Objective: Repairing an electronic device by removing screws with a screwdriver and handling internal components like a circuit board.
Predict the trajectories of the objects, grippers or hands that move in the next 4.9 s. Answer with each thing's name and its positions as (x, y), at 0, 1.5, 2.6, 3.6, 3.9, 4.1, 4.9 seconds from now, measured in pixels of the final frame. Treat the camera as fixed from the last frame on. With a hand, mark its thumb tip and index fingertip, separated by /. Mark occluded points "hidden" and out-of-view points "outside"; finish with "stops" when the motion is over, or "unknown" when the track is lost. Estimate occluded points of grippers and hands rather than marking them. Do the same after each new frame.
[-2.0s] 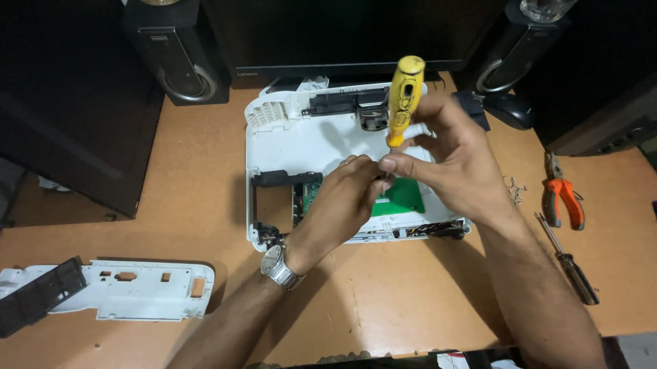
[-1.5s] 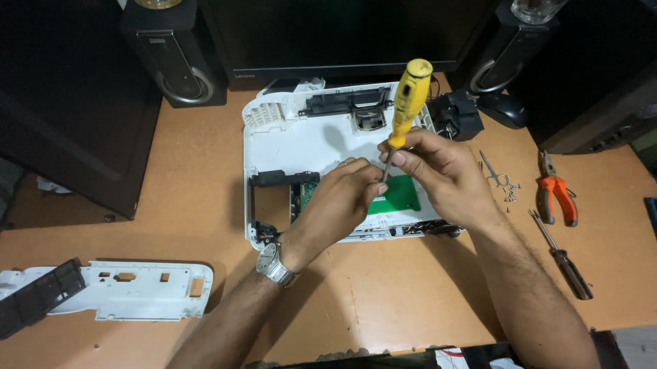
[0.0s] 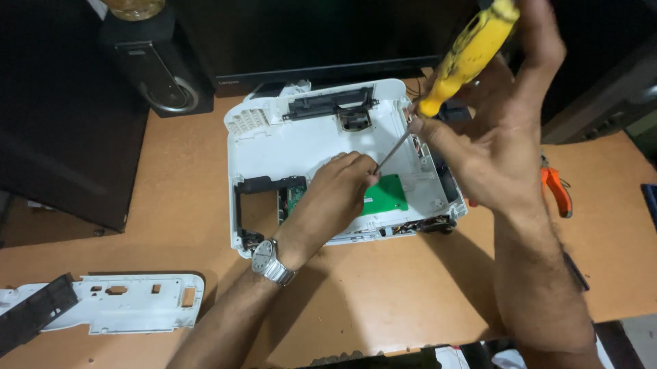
yellow-handled screwdriver: (441, 92) (427, 98) (427, 114) (431, 120) (429, 120) (425, 117) (433, 117)
left hand: (369, 178)/(369, 187) (372, 198)/(394, 173) (369, 190)/(394, 176) (372, 190)/(395, 170) (373, 189)/(390, 176) (374, 189)/(388, 180) (347, 147)/(360, 132)
right hand: (412, 114)/(526, 7) (417, 121)/(448, 29) (432, 93)/(446, 54) (439, 78)/(450, 57) (460, 82)/(453, 54) (440, 72)/(457, 44) (471, 72)/(465, 48)

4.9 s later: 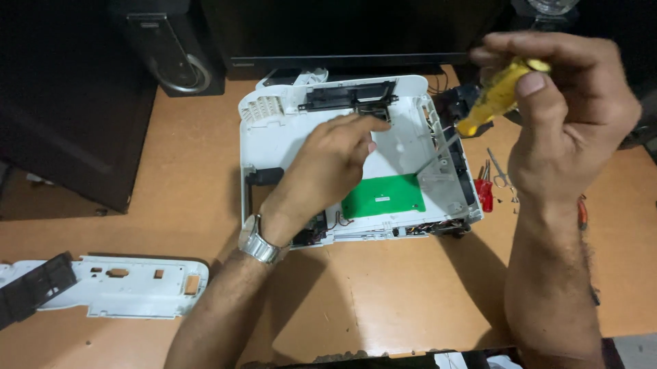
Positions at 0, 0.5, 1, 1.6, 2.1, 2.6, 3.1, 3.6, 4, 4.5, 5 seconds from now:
yellow-handled screwdriver: (478, 117) (466, 110) (472, 113) (453, 96) (466, 99) (449, 97) (453, 98) (475, 70) (471, 69) (474, 60) (474, 59)
small dark screw: hidden hidden hidden hidden hidden (412, 174) (412, 174) (395, 166) (391, 159) (376, 147) hidden
left hand: (372, 142)/(386, 127) (358, 137)/(372, 120) (345, 130)/(361, 114) (344, 133)/(362, 121) (357, 145)/(375, 142) (374, 165)/(383, 172) (382, 168)/(386, 177) (389, 167)/(390, 170) (387, 162)/(387, 168) (368, 149)/(373, 154) (292, 148)/(302, 160)
right hand: (532, 70)/(524, 44) (506, 63)/(528, 13) (520, 67)/(523, 39) (434, 100)/(453, 70) (441, 136)/(445, 103) (437, 136)/(420, 100) (433, 142)/(424, 103) (438, 116)/(444, 66) (433, 109)/(440, 64) (424, 102)/(438, 57) (425, 101)/(438, 60)

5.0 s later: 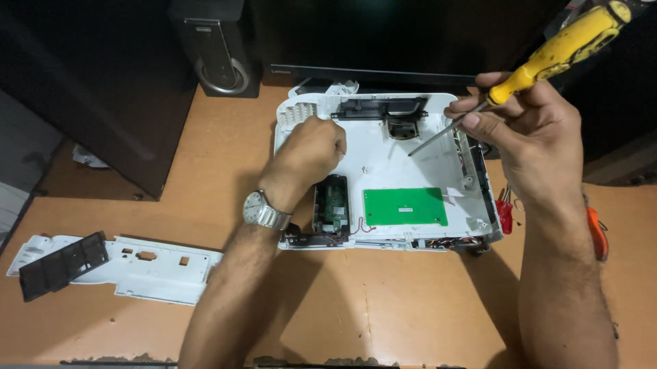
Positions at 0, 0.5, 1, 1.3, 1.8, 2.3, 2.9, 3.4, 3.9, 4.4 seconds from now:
yellow-handled screwdriver: (515, 83) (507, 88) (454, 128) (418, 149) (411, 153) (411, 157) (401, 158) (401, 157) (401, 159) (389, 152)
left hand: (323, 153)/(332, 165) (325, 156)/(343, 159) (372, 166)/(378, 164) (356, 210)/(381, 196) (363, 206)/(365, 217) (366, 207)/(366, 218) (378, 209)/(372, 207) (377, 204)/(382, 195) (388, 204)/(371, 199) (384, 201)/(377, 193)
right hand: (463, 118)/(479, 82) (461, 122)/(476, 81) (414, 160)/(500, 61) (391, 171)/(482, 76) (387, 178)/(467, 84) (393, 169)/(447, 102) (406, 172)/(379, 142) (376, 182)/(383, 151) (379, 188)/(379, 161) (374, 200)/(368, 160)

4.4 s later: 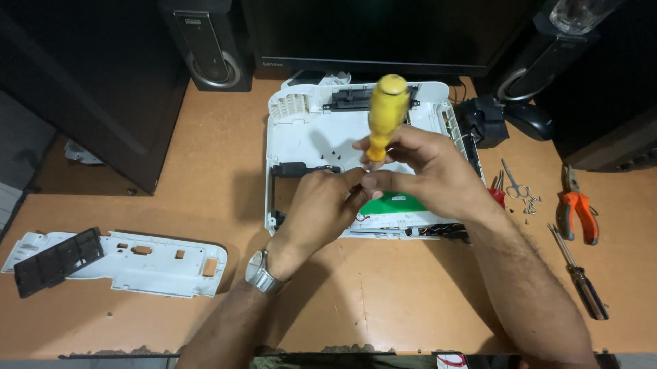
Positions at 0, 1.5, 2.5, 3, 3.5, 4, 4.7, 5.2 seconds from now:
yellow-handled screwdriver: (380, 138) (473, 90) (526, 101) (507, 138) (507, 137) (505, 139) (505, 156) (508, 155)
left hand: (377, 188)/(370, 181) (341, 206)/(358, 201) (326, 153)/(328, 173) (445, 197)/(438, 200) (443, 194)/(434, 201) stops
right hand: (367, 186)/(360, 147) (449, 141)/(473, 84) (491, 123)/(517, 56) (490, 130)/(531, 71) (489, 130)/(530, 75) (473, 145)/(521, 79) (515, 138)/(510, 107) (548, 125)/(523, 99)

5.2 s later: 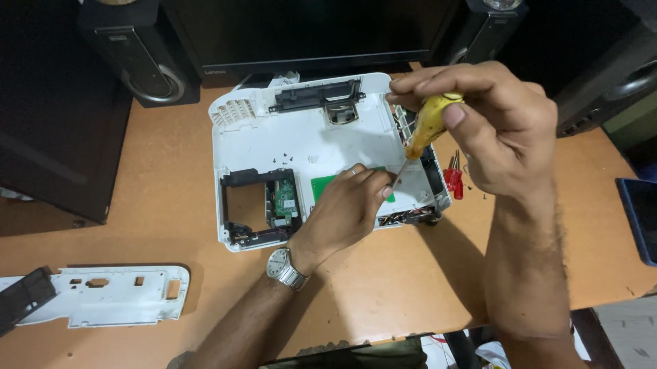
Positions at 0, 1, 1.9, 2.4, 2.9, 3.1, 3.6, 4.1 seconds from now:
yellow-handled screwdriver: (419, 141) (414, 140) (428, 122) (492, 92) (489, 154) (477, 175) (455, 188) hidden
green circuit board with ribbon cable: (324, 187) (324, 187) (324, 187) (324, 187) (324, 187) (324, 187) (324, 187) (376, 185)
left hand: (388, 188)/(384, 196) (391, 182)/(400, 178) (390, 187)/(393, 184) (370, 170)/(378, 167) (282, 154)/(281, 151) (283, 146)/(282, 147) (345, 193)/(352, 173) (355, 203)/(361, 175)
right hand: (447, 108)/(425, 85) (447, 103)/(415, 60) (407, 162)/(415, 116) (448, 130)/(470, 98) (484, 161)/(497, 143) (469, 182)/(480, 166) (460, 196)/(458, 182) (445, 200)/(447, 188)

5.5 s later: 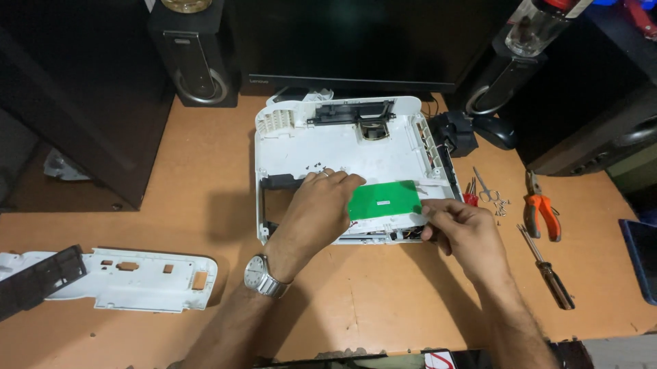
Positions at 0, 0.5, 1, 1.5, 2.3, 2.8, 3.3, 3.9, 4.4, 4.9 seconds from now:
green circuit board with ribbon cable: (383, 200) (387, 198) (389, 198) (391, 194) (332, 218) (324, 213) (331, 201) (339, 179) stops
left hand: (333, 201)/(362, 192) (367, 214)/(372, 185) (376, 217)/(374, 186) (379, 218)/(378, 177) (303, 231)/(303, 190) (217, 193)/(288, 181) (310, 214)/(282, 158) (308, 186)/(311, 171) stops
right hand: (429, 212)/(423, 206) (426, 214)/(420, 206) (428, 213)/(422, 205) (437, 201)/(429, 188) (318, 268)/(322, 250) (303, 273)/(299, 241) (359, 213)/(354, 174) (364, 188)/(360, 170) (362, 196)/(359, 174) (366, 194)/(359, 172)

